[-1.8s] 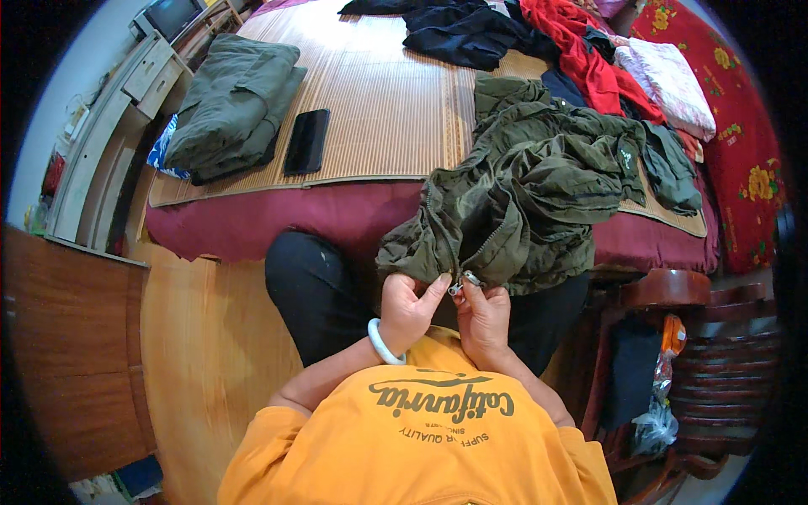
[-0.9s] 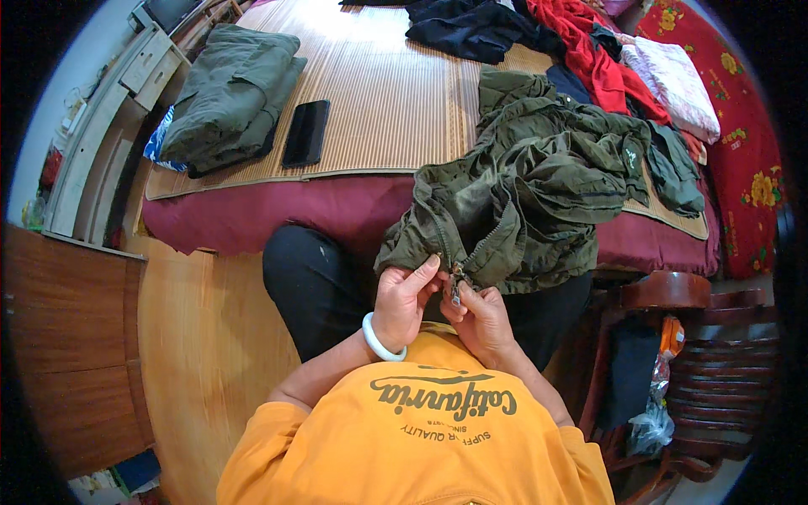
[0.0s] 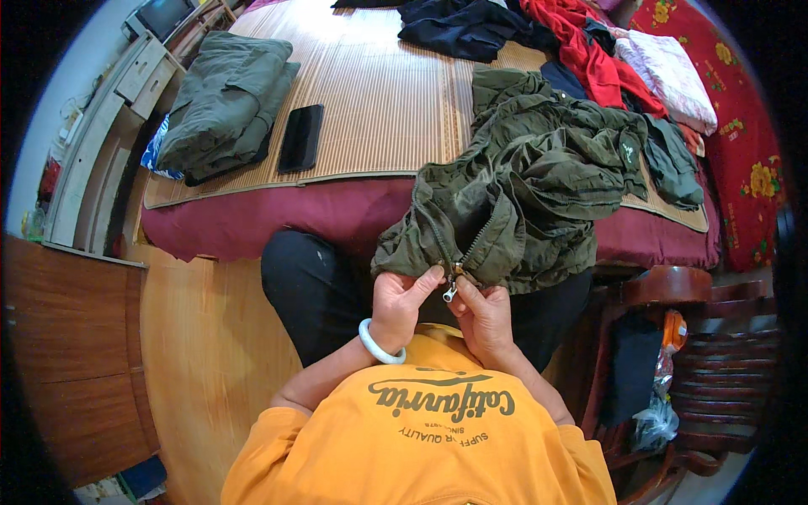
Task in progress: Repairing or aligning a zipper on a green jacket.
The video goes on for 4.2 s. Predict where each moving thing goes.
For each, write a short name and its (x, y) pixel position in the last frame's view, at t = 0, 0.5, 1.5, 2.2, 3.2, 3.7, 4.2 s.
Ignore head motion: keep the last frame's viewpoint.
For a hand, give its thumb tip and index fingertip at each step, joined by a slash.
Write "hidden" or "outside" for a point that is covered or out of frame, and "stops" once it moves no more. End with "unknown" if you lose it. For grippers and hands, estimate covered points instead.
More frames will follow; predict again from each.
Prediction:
left hand: (438, 270)/(442, 252) (435, 268)/(440, 253) (445, 264)/(446, 261) (420, 261)/(433, 254) (435, 273)/(437, 261) (434, 271)/(435, 257) (371, 240)/(379, 247)
right hand: (462, 280)/(458, 273) (463, 277)/(464, 274) (466, 284)/(444, 289) (465, 281)/(445, 290) (456, 287)/(449, 282) (456, 290)/(447, 290) (506, 275)/(508, 269)

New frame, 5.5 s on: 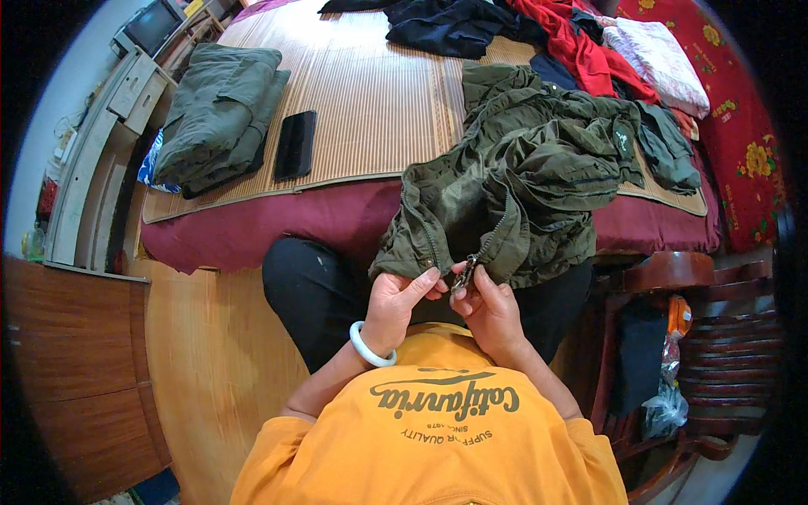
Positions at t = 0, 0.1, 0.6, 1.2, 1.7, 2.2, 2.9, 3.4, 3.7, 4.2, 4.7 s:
left hand: (432, 270)/(440, 269) (431, 270)/(439, 269) (448, 261)/(449, 253) (452, 279)/(446, 279) (457, 279)/(458, 270) (451, 279)/(450, 282) (443, 270)/(442, 278) (431, 272)/(434, 276) (423, 273)/(423, 280) (431, 291)/(434, 294) (406, 283)/(426, 274)
right hand: (482, 268)/(456, 269) (484, 266)/(454, 265) (484, 273)/(455, 282) (490, 273)/(466, 290) (491, 273)/(477, 290) (488, 273)/(464, 285) (467, 283)/(459, 283) (478, 280)/(454, 285) (466, 289)/(466, 314) (456, 309)/(471, 315) (417, 304)/(414, 281)

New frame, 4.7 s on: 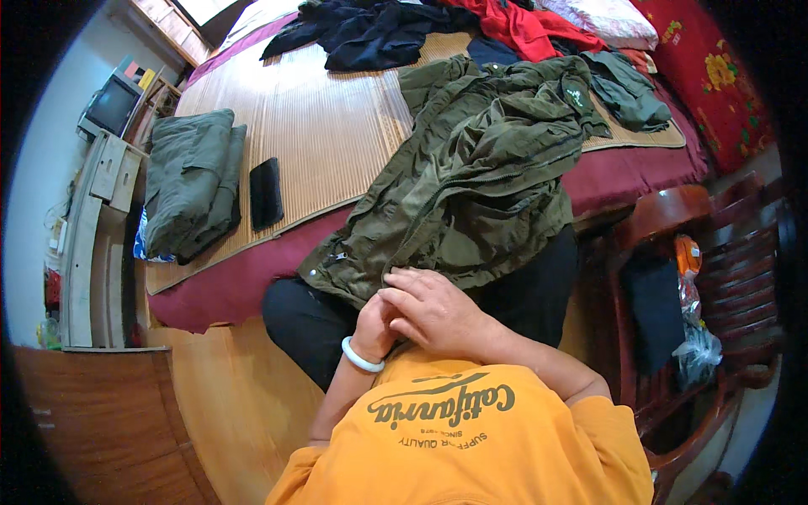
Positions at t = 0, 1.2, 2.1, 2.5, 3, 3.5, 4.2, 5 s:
olive green zippered jacket: (470, 170) (456, 184) (451, 166) (443, 177) (440, 178) (438, 181) (444, 179) (445, 177)
left hand: (393, 297)/(411, 284) (419, 291)/(414, 282) (395, 296)/(403, 285) (398, 309)/(395, 308) (424, 319)/(404, 312) (415, 296)/(418, 285) (411, 302)/(410, 294) (402, 310)/(399, 306)
right hand: (404, 314)/(394, 294) (539, 140)/(516, 140) (512, 93)/(498, 96) (532, 123)/(535, 118) (431, 282)/(422, 280) (431, 294)/(425, 282) (424, 299)/(424, 282) (430, 292)/(429, 281)

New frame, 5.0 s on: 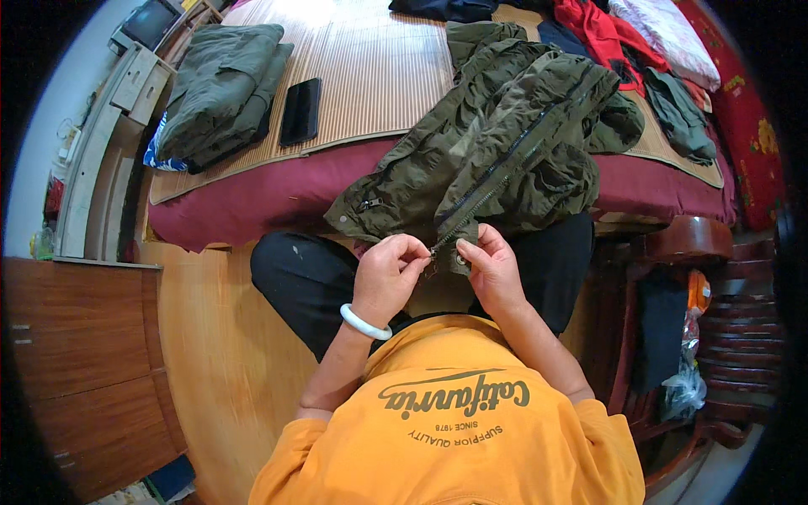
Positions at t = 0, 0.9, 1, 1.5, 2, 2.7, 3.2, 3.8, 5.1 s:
left hand: (425, 260)/(423, 254) (425, 266)/(431, 259) (423, 266)/(429, 263) (431, 284)/(429, 283) (418, 282)/(420, 294) (448, 247)/(435, 250) (356, 254)/(367, 256) (345, 215)/(351, 207) (432, 291)/(430, 286)
right hand: (460, 247)/(461, 236) (459, 235)/(457, 225) (460, 236)/(458, 228) (462, 236)/(460, 227) (446, 262)/(434, 267) (444, 274)/(439, 271) (458, 266)/(453, 283) (505, 260)/(496, 262) (464, 253)/(458, 242)

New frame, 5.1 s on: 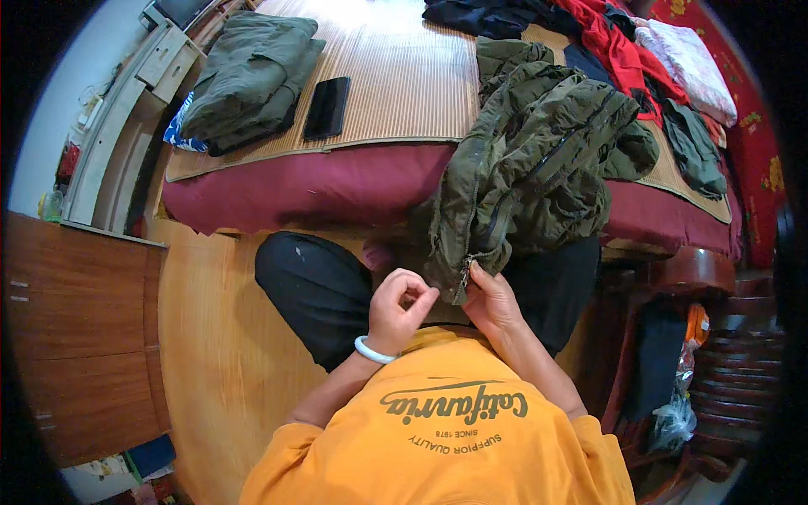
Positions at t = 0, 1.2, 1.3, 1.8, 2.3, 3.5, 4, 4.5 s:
left hand: (438, 297)/(437, 292) (440, 273)/(446, 249) (441, 274)/(447, 251) (457, 272)/(454, 248) (462, 267)/(459, 239) (464, 265)/(462, 243) (469, 263)/(463, 238) (474, 271)/(466, 242)
right hand: (473, 263)/(468, 252) (496, 276)/(483, 273) (505, 279)/(490, 276) (498, 281)/(485, 274) (510, 279)/(494, 277) (495, 275)/(493, 264) stops

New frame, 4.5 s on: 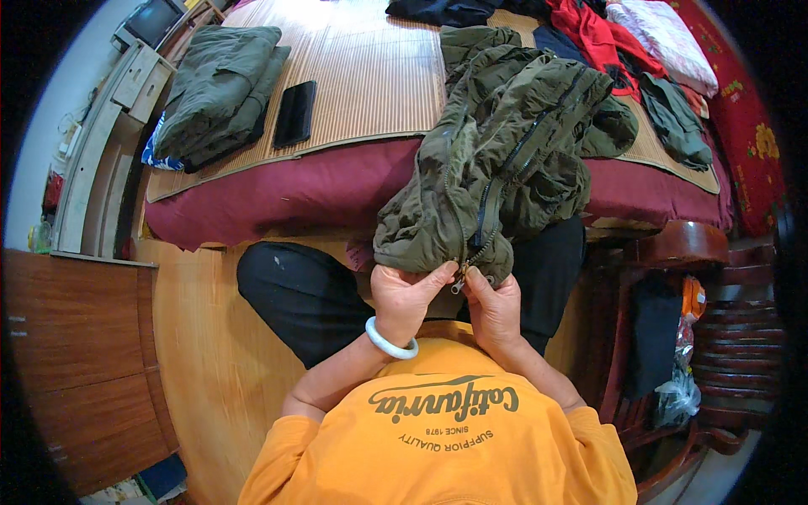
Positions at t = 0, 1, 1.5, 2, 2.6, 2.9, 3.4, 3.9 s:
left hand: (450, 264)/(439, 236) (442, 256)/(435, 242) (456, 263)/(448, 245) (460, 257)/(457, 243) (463, 259)/(454, 235) stops
right hand: (471, 270)/(473, 257) (472, 270)/(468, 264) (477, 268)/(470, 260) (492, 268)/(471, 269) (482, 264)/(470, 254) (483, 268)/(480, 250) (480, 270)/(487, 251) (478, 269)/(487, 247)

